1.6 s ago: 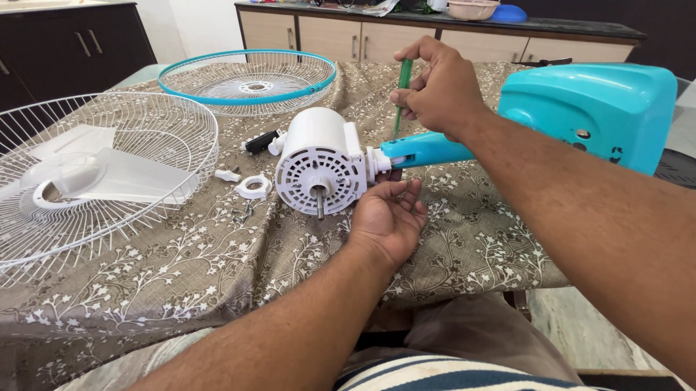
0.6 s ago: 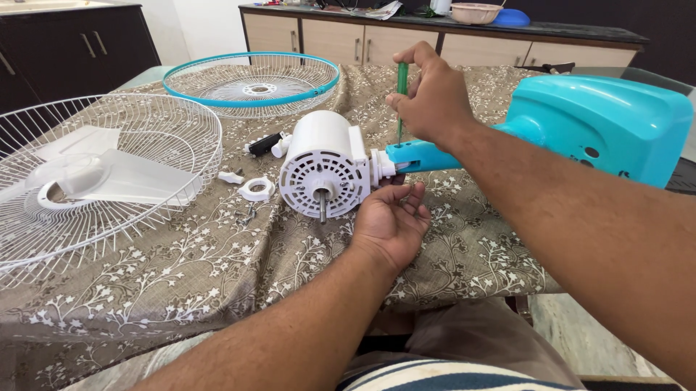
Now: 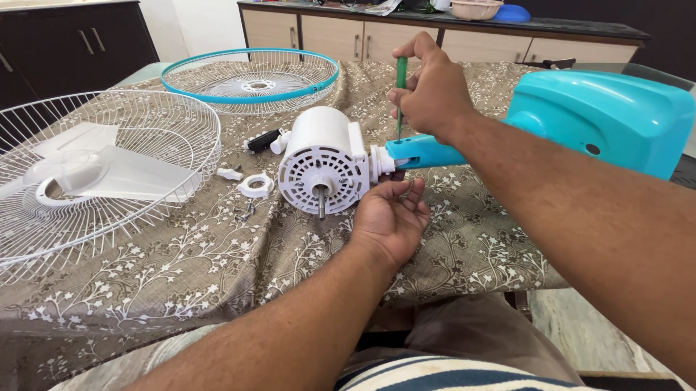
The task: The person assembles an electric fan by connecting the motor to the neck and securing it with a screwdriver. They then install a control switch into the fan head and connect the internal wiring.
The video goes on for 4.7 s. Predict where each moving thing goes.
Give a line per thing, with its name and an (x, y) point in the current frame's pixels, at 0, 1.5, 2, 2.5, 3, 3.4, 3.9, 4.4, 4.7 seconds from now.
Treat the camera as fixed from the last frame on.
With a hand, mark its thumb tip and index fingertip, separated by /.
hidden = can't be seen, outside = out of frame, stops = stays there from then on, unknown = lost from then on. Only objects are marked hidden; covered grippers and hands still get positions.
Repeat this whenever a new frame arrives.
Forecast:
green-handled screwdriver: (400, 87) (407, 89) (416, 90) (410, 85) (440, 111) (364, 137) (205, 220) (210, 217) (206, 225)
teal fan stand with white motor: (462, 150) (500, 133) (498, 133) (498, 137) (474, 153) stops
left hand: (406, 184)/(401, 173) (405, 185)/(400, 177) (406, 184)/(400, 176) (404, 183)/(400, 176) (423, 163)/(440, 159) (339, 184)/(363, 197) (198, 242)/(189, 241) (213, 233)/(202, 226) (303, 197)/(305, 213)
right hand: (393, 95)/(397, 56) (392, 101)/(408, 57) (399, 102)/(417, 56) (390, 98)/(415, 52) (421, 112)/(448, 76) (383, 155)/(394, 114) (390, 200)/(406, 201) (420, 165)/(425, 193) (455, 142)/(440, 172)

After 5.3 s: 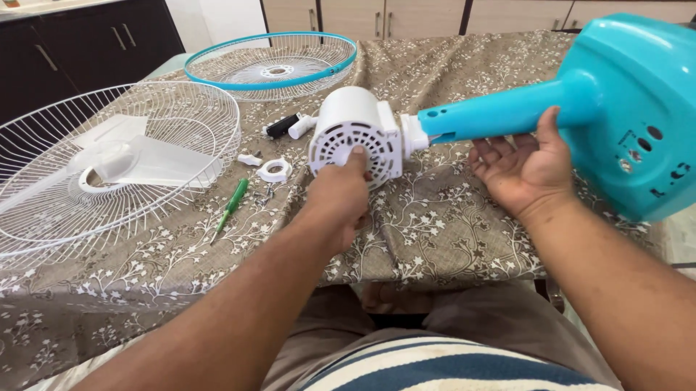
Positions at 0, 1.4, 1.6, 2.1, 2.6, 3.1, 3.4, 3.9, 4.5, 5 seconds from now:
teal fan stand with white motor: (506, 112) (521, 112) (521, 112) (521, 112) (521, 112) (521, 112) (521, 112) (506, 116) (517, 89) (507, 83)
left hand: (356, 151)/(367, 180) (276, 156)/(283, 175) (192, 128)/(184, 136) (53, 144)/(72, 158) (52, 136)/(75, 146) (303, 148)/(296, 140) (364, 191)/(324, 116) (402, 179)/(383, 109) (396, 54)/(390, 57) (393, 55)/(346, 38)
right hand: (558, 108)/(502, 112) (436, 161)/(439, 164) (431, 165)/(435, 167) (431, 168)/(433, 168) (428, 167)/(430, 168) (427, 169)/(432, 168) (453, 137)/(446, 143) (500, 101)/(477, 108) (506, 73)/(482, 89) (493, 74)/(481, 88)

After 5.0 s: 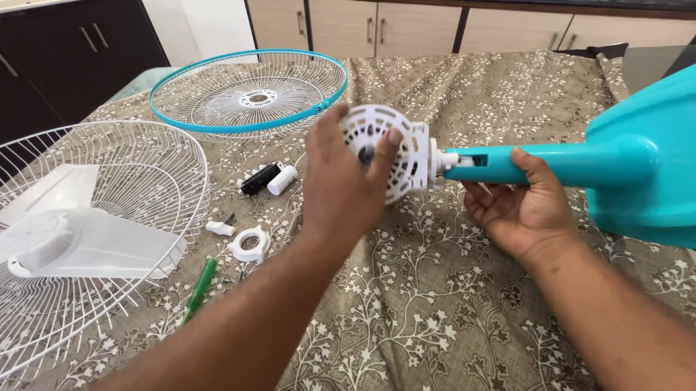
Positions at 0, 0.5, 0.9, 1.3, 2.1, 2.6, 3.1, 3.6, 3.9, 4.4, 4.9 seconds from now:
teal fan stand with white motor: (538, 164) (530, 170) (535, 149) (526, 113) (523, 125) (512, 151) (512, 151) (512, 151) (512, 151) (543, 168) (577, 127)
left hand: (394, 136)/(334, 106) (409, 227)/(328, 146) (393, 178)/(357, 117) (387, 130)/(367, 74) (372, 142)/(358, 122) (386, 188)/(380, 180) (386, 213)/(383, 209) (385, 216)/(386, 214) (376, 208)/(376, 208) (347, 181)/(369, 201) (343, 130)/(358, 147)
right hand: (519, 150)/(501, 158) (530, 151)/(504, 162) (528, 131)/(503, 140) (517, 98)/(497, 107) (511, 114)/(493, 127) (473, 178)/(470, 189) (469, 185)/(482, 185) (480, 203)/(495, 199) (505, 193)/(510, 200) (568, 143)/(513, 169) (626, 101)/(575, 110)

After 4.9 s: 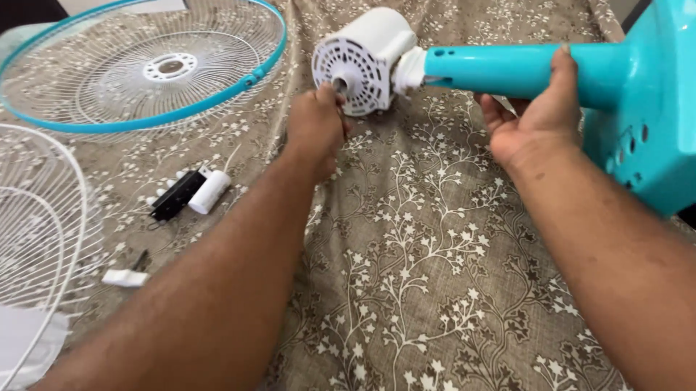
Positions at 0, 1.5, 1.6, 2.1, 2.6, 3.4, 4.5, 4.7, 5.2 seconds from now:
teal fan stand with white motor: (527, 71) (511, 100) (507, 101) (464, 137) (457, 174) (436, 162) stops
black push-button switch: (177, 194) (177, 194) (177, 194) (177, 194) (177, 194) (177, 194) (177, 194) (274, 214) (238, 244)
left hand: (330, 88)/(344, 104) (382, 179)/(383, 187) (384, 184)/(384, 193) (417, 222)/(403, 210) (356, 206)/(350, 187) (336, 212)/(331, 202) (285, 183)/(274, 175) (286, 182)/(272, 178) (277, 161)/(262, 151)
right hand: (569, 52)/(532, 67) (577, 108)/(665, 66) (557, 120)/(614, 105) (474, 129)/(486, 125) (345, 204)/(365, 136) (425, 231)/(440, 185) (409, 250)/(416, 238) stops

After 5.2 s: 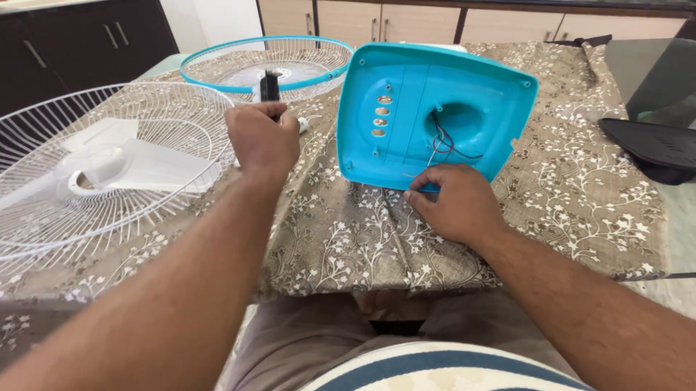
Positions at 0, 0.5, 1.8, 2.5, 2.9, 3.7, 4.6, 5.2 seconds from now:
black push-button switch: (269, 92) (362, 160) (395, 178) (395, 182) (393, 183) (402, 178) (405, 179) (370, 164)
left hand: (293, 115)/(280, 106) (369, 177)/(340, 150) (378, 182)/(368, 163) (368, 178)/(362, 171) (367, 175)/(359, 172) (385, 185)/(377, 144) (398, 193)/(381, 171) (375, 169)/(380, 176)
right hand: (409, 198)/(419, 192) (425, 176)/(431, 175) (420, 183)/(420, 177) (423, 185)/(417, 173) (422, 187)/(418, 176) (409, 207)/(417, 189) (426, 181)/(426, 162) (407, 192)/(421, 192)

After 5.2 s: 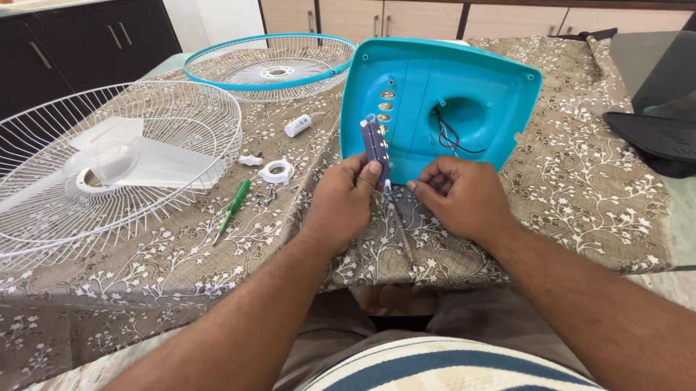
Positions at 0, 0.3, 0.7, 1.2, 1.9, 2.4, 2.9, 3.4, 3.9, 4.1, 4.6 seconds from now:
black push-button switch: (375, 151) (382, 112) stops
left hand: (378, 164)/(383, 172) (379, 135)/(377, 114) (375, 131)/(370, 128) (370, 129)/(331, 126) (373, 135)/(348, 138) (383, 147)/(350, 140) (385, 148)/(348, 141) (385, 149)/(346, 138) (386, 147)/(348, 139) (388, 148)/(349, 138) (389, 147)/(350, 132)
right hand: (410, 187)/(424, 188) (410, 188)/(423, 190) (411, 187)/(424, 191) (409, 188)/(422, 188) (381, 154)/(386, 147) (380, 154)/(383, 149) (397, 119)/(410, 98) (393, 95)/(400, 68) (394, 89)/(388, 75) (388, 100)/(386, 79) (392, 89)/(393, 75)

